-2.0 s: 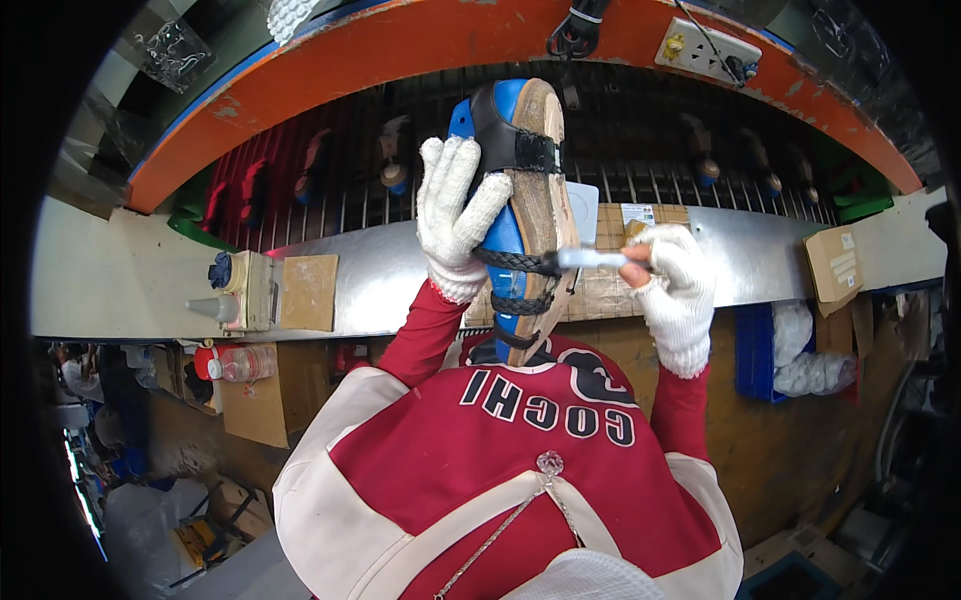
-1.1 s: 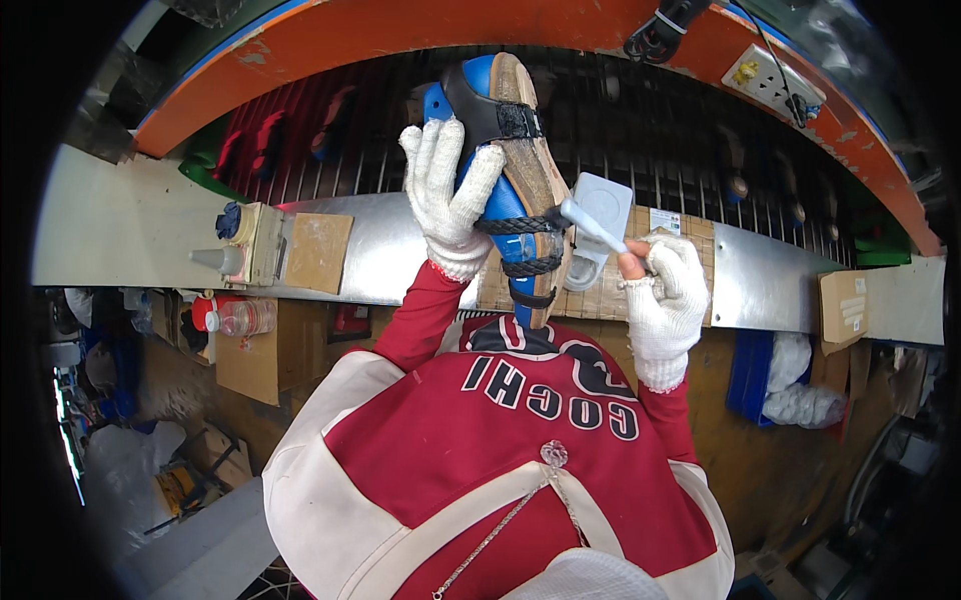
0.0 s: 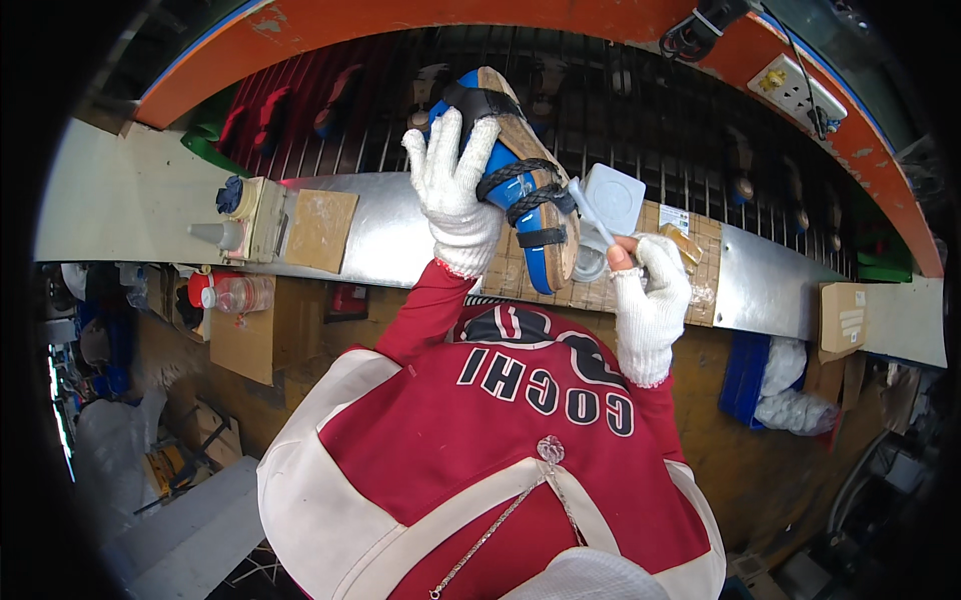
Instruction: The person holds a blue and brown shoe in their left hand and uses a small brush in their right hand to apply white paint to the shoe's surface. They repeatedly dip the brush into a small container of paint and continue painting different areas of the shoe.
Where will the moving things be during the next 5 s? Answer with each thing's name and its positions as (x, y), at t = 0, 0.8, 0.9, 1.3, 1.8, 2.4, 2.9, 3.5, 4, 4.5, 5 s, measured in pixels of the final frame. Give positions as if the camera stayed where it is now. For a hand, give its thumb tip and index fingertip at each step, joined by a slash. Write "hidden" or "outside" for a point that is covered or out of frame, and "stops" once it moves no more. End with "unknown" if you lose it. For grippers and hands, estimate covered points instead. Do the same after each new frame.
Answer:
small light-blue brush: (590, 213) (591, 213) (594, 206) (594, 221) (595, 179) (597, 193) (616, 268) (604, 273) (602, 216) (588, 155) (587, 193)
black-strapped sandal on blue last: (520, 177) (520, 169) (520, 167) (535, 180) (555, 191) (554, 213) (493, 217) (473, 222) (543, 226) (536, 229) (534, 207)
left hand: (507, 165)/(494, 121) (503, 165)/(491, 116) (502, 164)/(490, 114) (514, 177)/(502, 126) (549, 253)/(546, 196) (546, 292)/(572, 232) (423, 185)/(495, 164) (431, 204)/(469, 196) (505, 199)/(538, 189) (503, 206)/(526, 188) (491, 159)/(532, 168)
right hand: (609, 251)/(616, 244) (609, 251)/(620, 243) (612, 242)/(623, 234) (606, 248)/(617, 238) (607, 205)/(617, 191) (610, 208)/(615, 193) (633, 290)/(635, 289) (621, 285)/(616, 288) (621, 252)/(631, 239) (613, 196)/(624, 181) (612, 221)/(622, 203)

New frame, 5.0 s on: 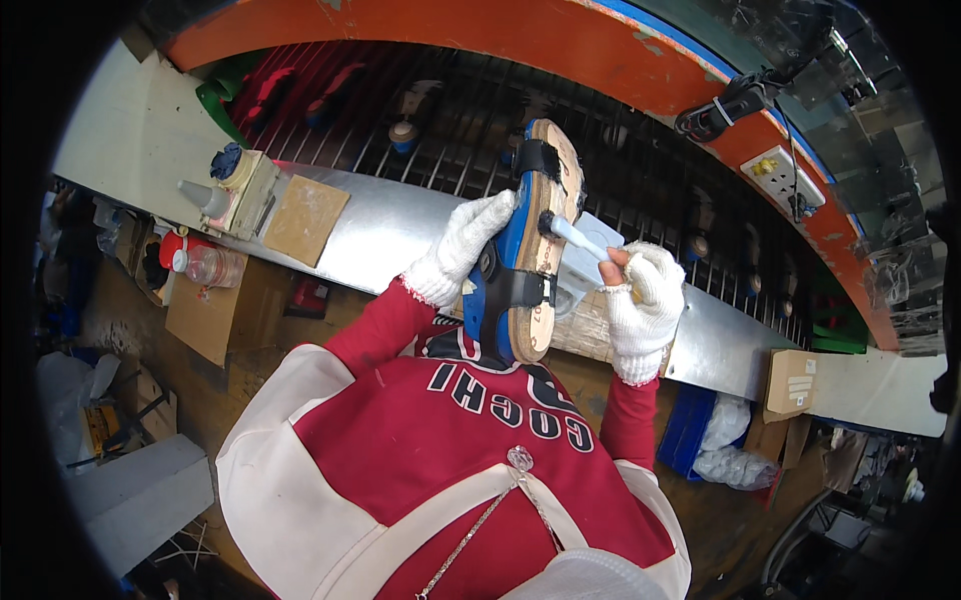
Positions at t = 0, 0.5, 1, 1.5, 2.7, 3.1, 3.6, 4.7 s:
small light-blue brush: (580, 238) (578, 281) (611, 215) (579, 281) (554, 261) (569, 269) (609, 195) (666, 208)
black-strapped sandal on blue last: (529, 243) (539, 229) (559, 237) (515, 222) (506, 263) (526, 273) (540, 228) (608, 166)
left hand: (503, 191)/(533, 206) (503, 171)/(533, 181) (523, 186)/(548, 189) (496, 184)/(500, 180) (529, 216)/(567, 235) (530, 265)/(571, 276) (491, 184)/(542, 198) (473, 159)/(481, 161)
right hand: (597, 268)/(610, 254) (598, 303)/(611, 290) (624, 261)/(633, 252) (598, 309)/(608, 298) (576, 274)/(581, 254) (597, 277)/(601, 260) (625, 232)/(638, 227) (634, 196)/(635, 190)

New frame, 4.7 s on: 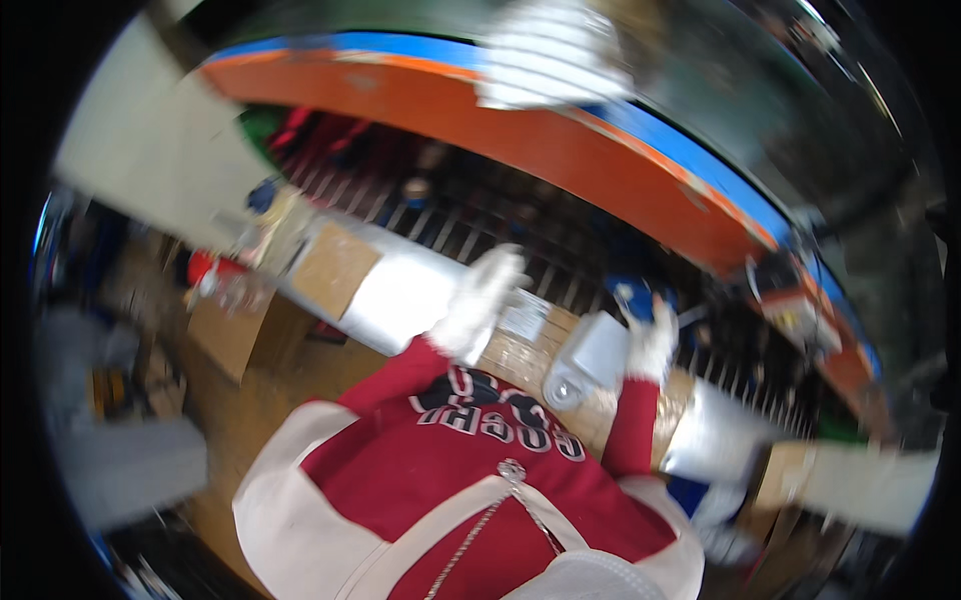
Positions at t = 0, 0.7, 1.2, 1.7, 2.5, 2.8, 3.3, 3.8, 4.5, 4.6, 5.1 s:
small light-blue brush: (689, 316) hidden hidden (734, 407) (582, 411) (576, 394) (580, 410) (597, 419) (634, 381) (631, 385) (609, 413)
black-strapped sandal on blue last: (634, 297) (641, 283) (626, 271) stops
black-strapped sandal on blue last: (712, 335) (712, 335) (699, 355) (684, 378) (428, 285) (367, 266) (497, 354) (564, 397) (565, 416) (568, 409) (574, 389)
left hand: (504, 258)/(514, 253) (456, 265)/(455, 260) (479, 269)/(475, 260) (582, 367)/(584, 346) (359, 340)/(397, 299) (370, 326)/(383, 281) (488, 318)/(494, 276) (557, 371)/(554, 361) (565, 387)/(571, 395) (569, 378)/(572, 392) (586, 364)/(580, 366)
right hand: (660, 302)/(663, 292) (656, 285)/(669, 286) (677, 322)/(695, 325) (695, 418)/(703, 421) (588, 431)/(593, 431) (584, 416)/(589, 415) (585, 429)/(580, 431) (597, 449)/(612, 439) (642, 411)/(659, 401) (641, 414)/(657, 403) (618, 436)/(635, 424)

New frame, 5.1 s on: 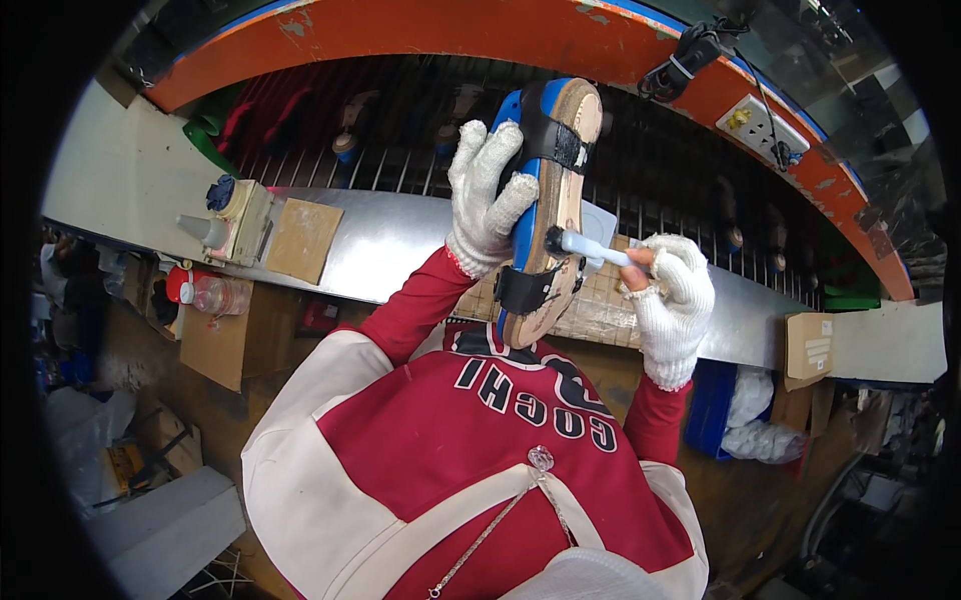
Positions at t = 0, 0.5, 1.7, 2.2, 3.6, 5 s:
small light-blue brush: (596, 250) (622, 226) (591, 269) (588, 257) (586, 191) (575, 303)
black-strapped sandal on blue last: (545, 213) (558, 216) (540, 221) (543, 216) (545, 234) (435, 244)
left hand: (555, 206)/(539, 174) (568, 207)/(553, 174) (533, 198)/(534, 154) (530, 199)/(531, 148) (536, 317)/(559, 252) (453, 242)/(460, 233)
right hand: (615, 274)/(628, 254) (631, 265)/(640, 256) (603, 289)/(614, 275) (603, 293)/(610, 283) (602, 208)/(607, 191) (591, 316)/(592, 319)

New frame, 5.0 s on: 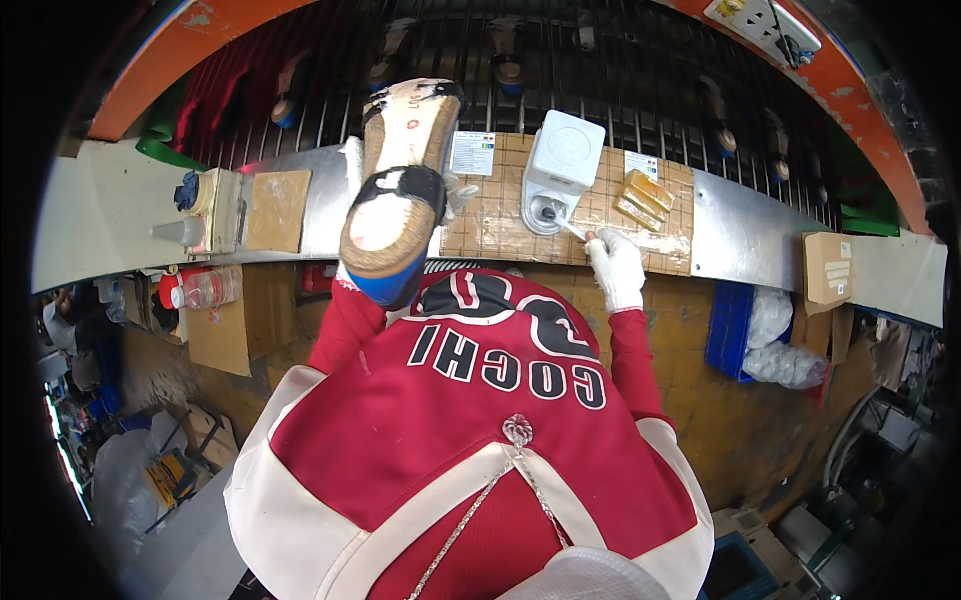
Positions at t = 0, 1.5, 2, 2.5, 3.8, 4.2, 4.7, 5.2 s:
small light-blue brush: (571, 226) (545, 103) (556, 144) (556, 163) (534, 184) (555, 177) (561, 214) (558, 195)
black-strapped sandal on blue last: (399, 187) (498, 175) (504, 174) (499, 165) (480, 150) (482, 151) (474, 160) (481, 151)
left hand: (417, 182)/(428, 170) (464, 146)/(477, 121) (464, 129)/(486, 116) (454, 119)/(473, 108) (451, 102)/(456, 90) (449, 104)/(466, 95) (446, 115)/(445, 107) (445, 101)/(444, 105)
right hand: (590, 239)/(592, 243) (576, 130)/(585, 111) (584, 167)/(597, 150) (579, 197)/(588, 183) (569, 202)/(574, 179) (576, 183)/(585, 164) (591, 236)/(595, 224) (582, 214)/(587, 194)

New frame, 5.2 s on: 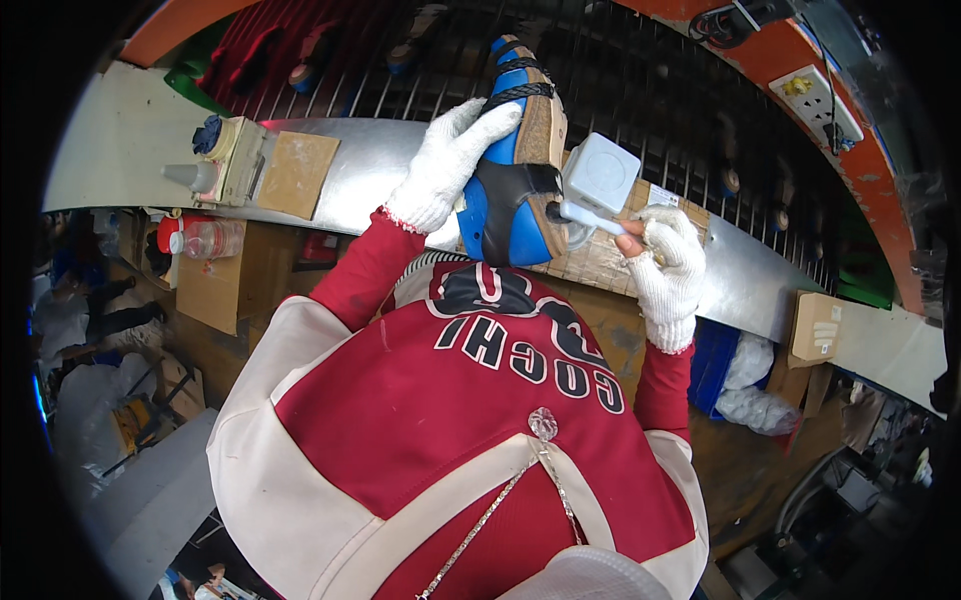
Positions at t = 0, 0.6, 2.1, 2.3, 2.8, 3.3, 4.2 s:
small light-blue brush: (595, 220) (570, 191) (658, 178) (677, 182) (670, 122) (689, 149) (736, 233)
black-strapped sandal on blue last: (520, 157) (507, 189) (527, 135) (575, 128) (632, 122) (600, 135) hidden
black-strapped sandal on blue last: (728, 157) (728, 157) (728, 157) (728, 157) (728, 157) (704, 170) (637, 205)
left hand: (511, 107)/(501, 107) (550, 203)/(560, 169) (500, 102)/(499, 97) (510, 113)/(514, 101) (415, 111)/(416, 104) (445, 91)/(438, 89) (581, 200)/(604, 223)
right hand: (614, 243)/(622, 226) (591, 211)/(597, 188) (581, 176)/(614, 177) (647, 165)/(641, 161) (630, 124)/(657, 130) (701, 150)/(709, 154) (683, 268)/(702, 246)

